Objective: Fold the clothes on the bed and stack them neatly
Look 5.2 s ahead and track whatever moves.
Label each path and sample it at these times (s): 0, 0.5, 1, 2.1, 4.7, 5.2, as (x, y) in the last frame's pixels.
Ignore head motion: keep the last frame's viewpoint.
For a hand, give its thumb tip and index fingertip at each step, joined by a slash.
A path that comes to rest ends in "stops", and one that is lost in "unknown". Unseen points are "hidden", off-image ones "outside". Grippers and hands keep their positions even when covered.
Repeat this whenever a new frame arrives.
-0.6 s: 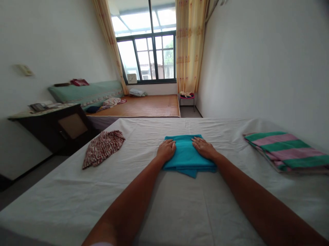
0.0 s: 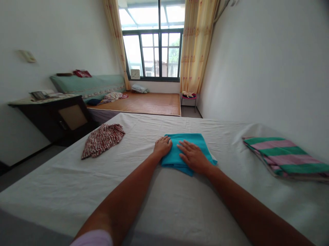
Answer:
turquoise shirt: (188, 151) (188, 151) (189, 151) (303, 150) (296, 157) (296, 157)
maroon and white patterned shirt: (102, 140) (102, 140) (102, 140) (102, 140) (185, 129) (201, 139)
left hand: (171, 141)/(171, 138) (171, 141)/(170, 138) (170, 140)/(171, 138) (170, 144)/(171, 140) (193, 81)/(199, 90) (189, 113)/(191, 118)
right hand: (182, 155)/(178, 145) (194, 146)/(194, 141) (200, 141)/(202, 137) (327, 159)/(322, 155) (192, 160)/(193, 146) (276, 111)/(280, 117)

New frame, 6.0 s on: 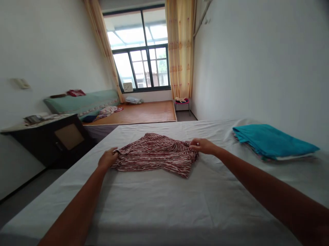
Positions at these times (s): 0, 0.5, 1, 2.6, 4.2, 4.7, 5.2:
maroon and white patterned shirt: (156, 154) (163, 150) (160, 151) hidden (185, 158) (182, 151) (185, 153)
left hand: (118, 152)/(120, 150) (133, 155)/(136, 153) (122, 156)/(125, 151) unknown
right hand: (192, 142)/(190, 140) (206, 126)/(201, 121) (180, 144)/(180, 140) unknown

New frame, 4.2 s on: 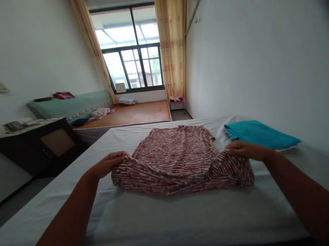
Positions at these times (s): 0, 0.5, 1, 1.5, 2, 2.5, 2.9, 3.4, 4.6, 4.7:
maroon and white patterned shirt: (177, 159) (175, 151) (178, 153) (181, 161) (183, 161) (179, 161) (180, 162) (181, 165) (180, 167) (178, 164)
left hand: (127, 158)/(130, 159) (135, 173)/(141, 166) (126, 175)/(131, 176) (147, 139)/(146, 140) (156, 135)/(154, 133) (147, 130)/(148, 127) (147, 132)/(146, 132) (130, 163)/(132, 162) (138, 147)/(137, 146) (135, 143)/(134, 142)
right hand: (226, 153)/(231, 158) (223, 174)/(213, 166) (232, 167)/(226, 167) (208, 133)/(208, 132) (202, 131)/(202, 131) (208, 128)/(208, 127) (203, 123)/(203, 123) (237, 147)/(238, 150) (215, 147)/(217, 146) (214, 140)/(217, 140)

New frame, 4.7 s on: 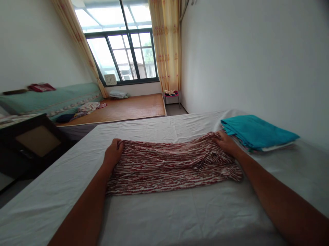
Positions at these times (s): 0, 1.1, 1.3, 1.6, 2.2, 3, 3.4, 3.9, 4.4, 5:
maroon and white patterned shirt: (172, 165) (163, 159) (165, 158) (163, 156) (167, 151) (167, 151) (166, 152) (179, 148) (180, 149) (182, 147)
left hand: (122, 143)/(121, 142) (118, 147)/(113, 145) (120, 147)/(115, 146) (116, 148)/(117, 146) (123, 152)/(125, 146) (118, 163)/(112, 160) (119, 167)/(115, 170) (161, 146)/(163, 143) (163, 149)/(163, 150) (179, 149)/(178, 142)
right hand: (211, 138)/(213, 137) (202, 134)/(200, 134) (196, 133)/(195, 128) (197, 128)/(198, 128) (185, 154)/(179, 147) (189, 152)/(184, 149) (203, 139)/(199, 138) (205, 141)/(199, 139) stops

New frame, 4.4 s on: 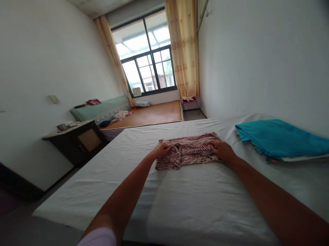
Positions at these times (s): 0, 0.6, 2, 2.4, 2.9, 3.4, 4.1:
maroon and white patterned shirt: (188, 151) (187, 149) (163, 154) (178, 153) (180, 152) (176, 153) (176, 153)
left hand: (171, 149)/(171, 150) (184, 150)/(184, 144) (141, 146)/(143, 140) (182, 142)/(183, 142) (179, 137)/(181, 134) (169, 146)/(169, 143) (167, 148)/(167, 144)
right hand: (211, 146)/(206, 144) (210, 146)/(205, 145) (215, 144)/(211, 143) (216, 145)/(212, 144) (214, 144)/(210, 144) (184, 162)/(186, 170) (182, 143)/(182, 139)

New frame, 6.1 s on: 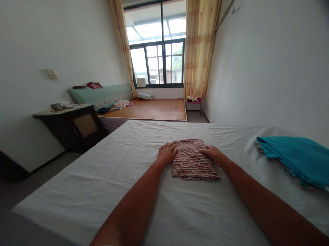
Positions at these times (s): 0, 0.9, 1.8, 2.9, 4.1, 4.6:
maroon and white patterned shirt: (193, 160) (205, 164) outside (328, 161) hidden hidden
left hand: (177, 150)/(177, 146) (175, 148)/(174, 146) (175, 148)/(174, 144) (175, 148)/(174, 144) (196, 148)/(198, 145) (273, 158)/(276, 151)
right hand: (197, 151)/(196, 150) (212, 154)/(210, 151) outside (318, 149)/(312, 144) unknown

